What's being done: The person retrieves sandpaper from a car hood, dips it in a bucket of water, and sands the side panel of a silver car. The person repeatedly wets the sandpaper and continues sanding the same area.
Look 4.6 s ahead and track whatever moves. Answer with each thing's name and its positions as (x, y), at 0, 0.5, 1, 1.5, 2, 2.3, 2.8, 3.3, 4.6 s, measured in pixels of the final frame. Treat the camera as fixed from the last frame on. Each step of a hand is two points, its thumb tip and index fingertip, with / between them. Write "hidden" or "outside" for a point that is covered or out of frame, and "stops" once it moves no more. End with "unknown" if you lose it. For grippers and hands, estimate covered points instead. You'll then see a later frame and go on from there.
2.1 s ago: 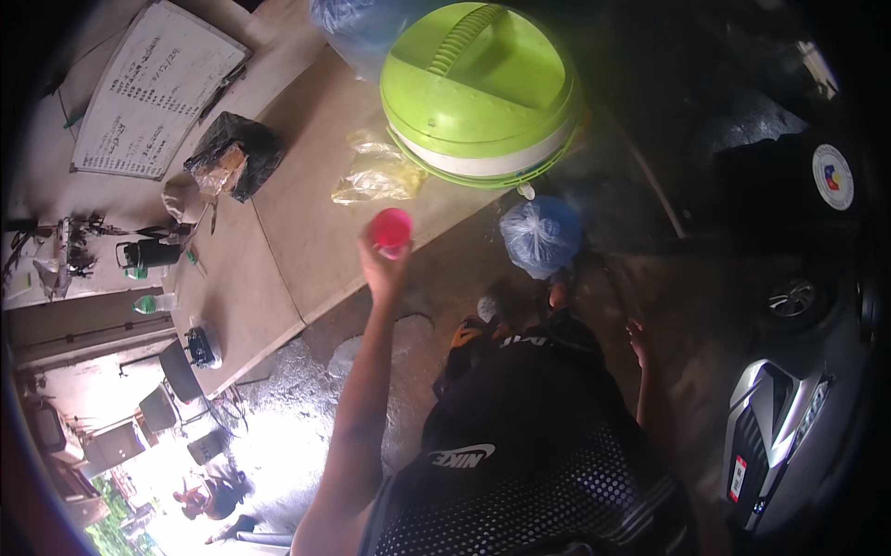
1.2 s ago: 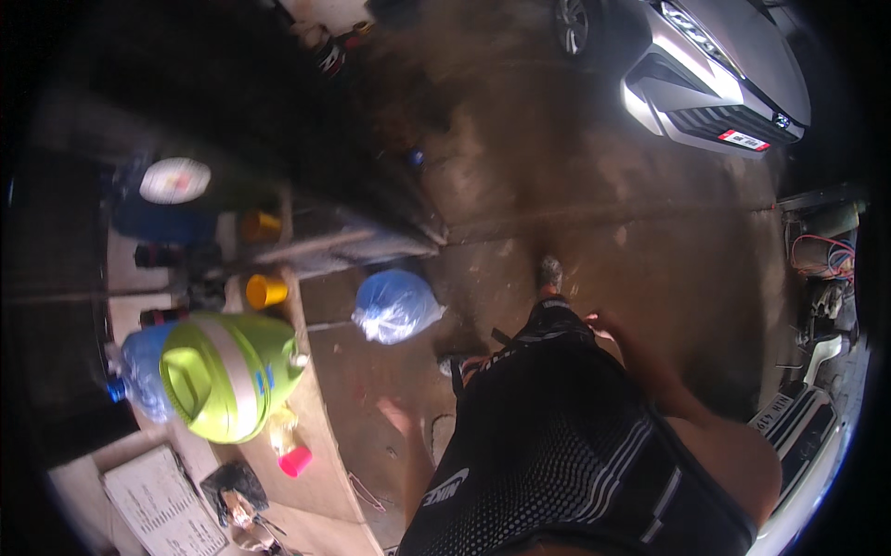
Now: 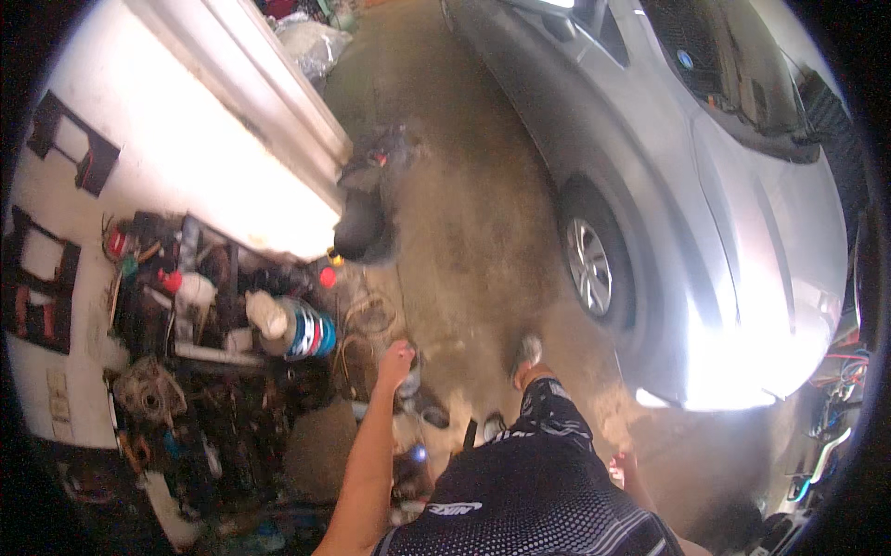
left hand: (410, 353)/(403, 344) (436, 301)/(429, 308) (388, 126)/(383, 130) (389, 81)/(387, 86) (382, 60)/(379, 63) (377, 11)/(376, 13) (385, 20)/(384, 24) outside outside
right hand: (612, 453)/(610, 455) (556, 192)/(560, 198) (540, 148)/(543, 154) (493, 79)/(498, 84) (461, 19)/(461, 22) (455, 37)/(458, 40) outside (438, 4)/(440, 6) outside

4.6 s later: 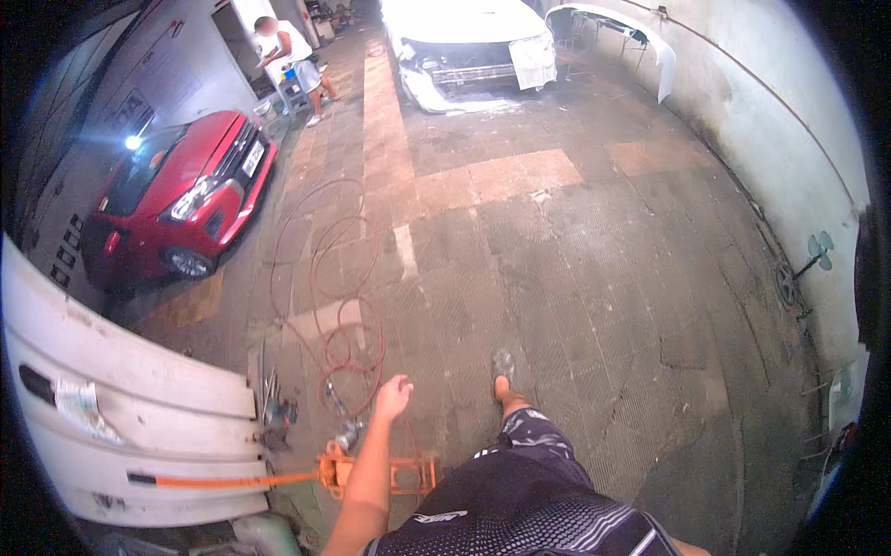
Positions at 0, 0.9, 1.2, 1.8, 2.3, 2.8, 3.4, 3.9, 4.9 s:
sandpaper sheet with tan backing: hidden hidden (491, 11) (491, 11) (491, 11) (491, 13) (495, 8) outside (401, 23)
left hand: (417, 383)/(412, 374) (389, 192)/(386, 196) (386, 138)/(385, 142) (376, 139)/(374, 144) (359, 83)/(358, 86) (362, 86)/(360, 90) (361, 81)/(360, 85) (376, 66)/(375, 70) (393, 29)/(397, 26)
right hand: (581, 498)/(586, 503) (516, 233)/(521, 241) (516, 207)/(521, 216) (436, 57)/(439, 56) (464, 38)/(469, 36) (485, 16)/(493, 13) (493, 7)/(498, 9) (473, 4)/outside (407, 24)/(407, 27)

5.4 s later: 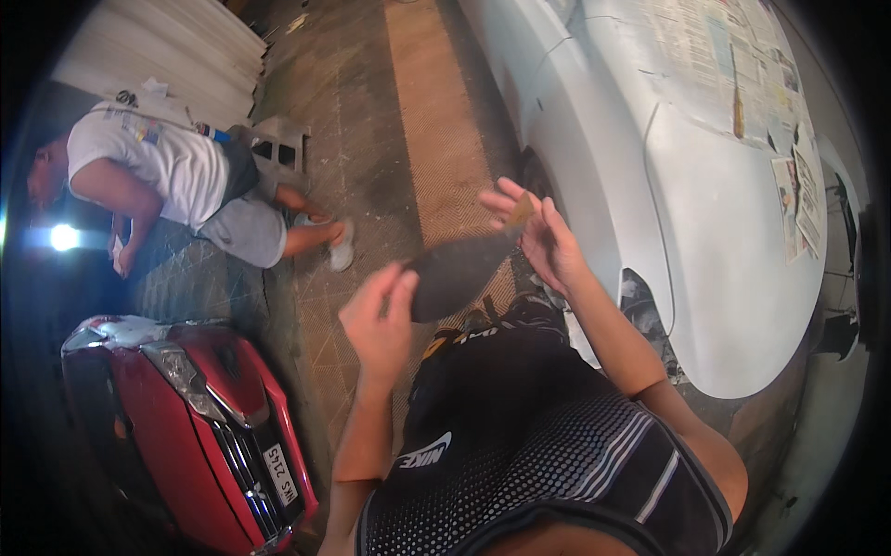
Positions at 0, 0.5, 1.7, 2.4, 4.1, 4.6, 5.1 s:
sandpaper sheet with tan backing: (459, 272) (400, 149) outside outside outside outside outside
left hand: (407, 277)/(403, 262) (436, 198)/(428, 187) outside outside outside outside outside
right hand: (527, 206)/(504, 184) (456, 179)/(442, 185) outside outside outside outside outside

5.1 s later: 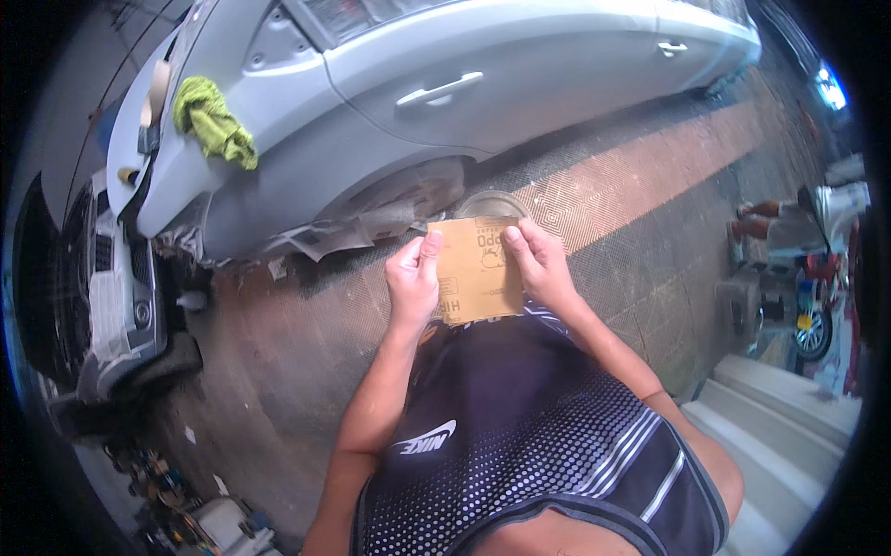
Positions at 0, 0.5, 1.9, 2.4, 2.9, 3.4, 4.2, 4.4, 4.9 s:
sandpaper sheet with tan backing: (477, 268) (501, 254) (530, 224) (532, 219) (498, 192) (537, 242) (513, 210) stops
left hand: (441, 237)/(447, 264) (478, 271)/(473, 294) (536, 307)/(576, 262) (520, 223)/(522, 214) (465, 127)/(464, 116) (535, 217)/(522, 176) (473, 189)/(477, 210) (483, 189)/(490, 205) (457, 180)/(464, 193)
right hand: (512, 230)/(517, 243) (536, 228)/(535, 224) (586, 214)/(555, 194) (580, 206)/(540, 197) (543, 197)/(531, 198) (539, 200)/(532, 198) (552, 184)/(543, 188) (556, 178)/(548, 187) (544, 176)/(544, 183)

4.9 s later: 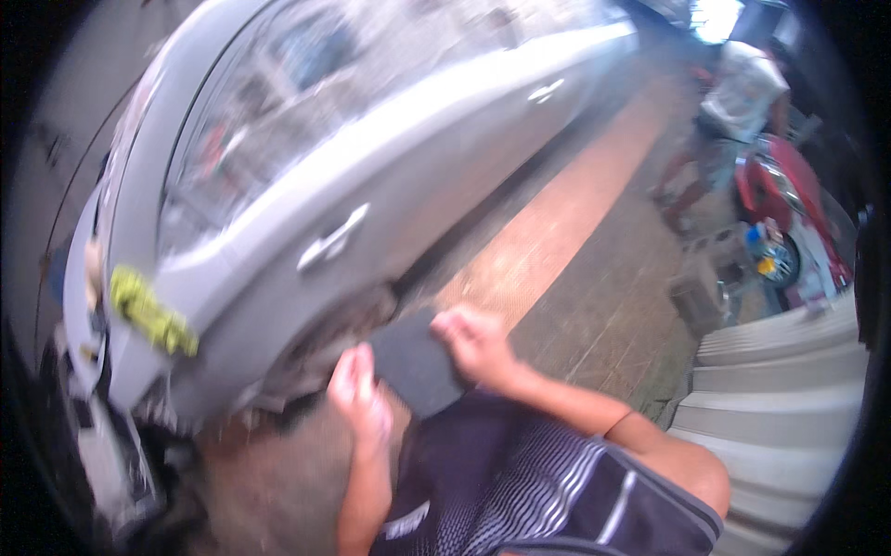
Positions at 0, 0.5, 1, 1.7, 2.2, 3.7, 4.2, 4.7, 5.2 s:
sandpaper sheet with tan backing: (418, 361) (460, 320) (535, 251) (485, 284) (474, 298) (516, 273) (472, 247) (490, 272) (470, 273)
left hand: (359, 348)/(370, 357) (424, 323)/(417, 333) (505, 281)/(501, 285) (453, 253)/(446, 281) (431, 256)/(440, 275) (497, 303)/(518, 262) (432, 211)/(435, 206) (468, 233)/(474, 212) (479, 240)/(475, 244)
right hand: (433, 322)/(438, 324) (480, 279)/(477, 282) (566, 225)/(557, 233) (522, 261)/(515, 270) (505, 268)/(503, 275) (543, 249)/(530, 247) (516, 231)/(506, 227) (490, 235)/(487, 230) (494, 251)/(500, 245)

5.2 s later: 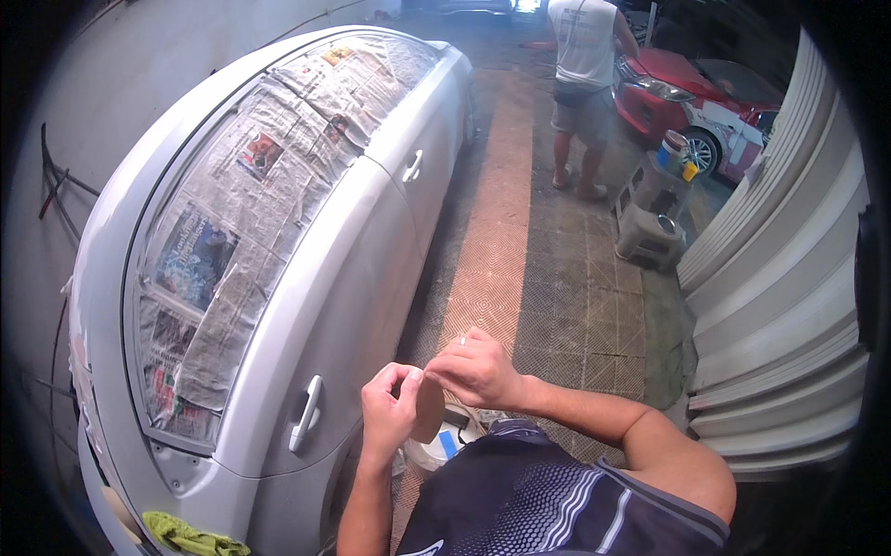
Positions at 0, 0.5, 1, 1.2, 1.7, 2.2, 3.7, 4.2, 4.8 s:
sandpaper sheet with tan backing: (426, 407) (425, 406) (420, 393) (417, 394) (422, 400) (421, 385) (436, 413) (431, 467) (413, 508)
left hand: (418, 376)/(417, 379) (373, 400)/(370, 406) (349, 386)/(356, 396) (341, 380)/(352, 390) (335, 390)/(351, 403) (344, 378)/(357, 387) (400, 417)/(409, 427) (400, 479)/(412, 478) (376, 515)/(388, 516)
right hand: (434, 379)/(436, 371) (462, 364)/(466, 361) (463, 326)/(467, 332) (462, 315)/(469, 327) (467, 313)/(472, 326) (466, 303)/(464, 323) (430, 370)/(416, 363) (408, 433)/(395, 431) (404, 477)/(382, 463)

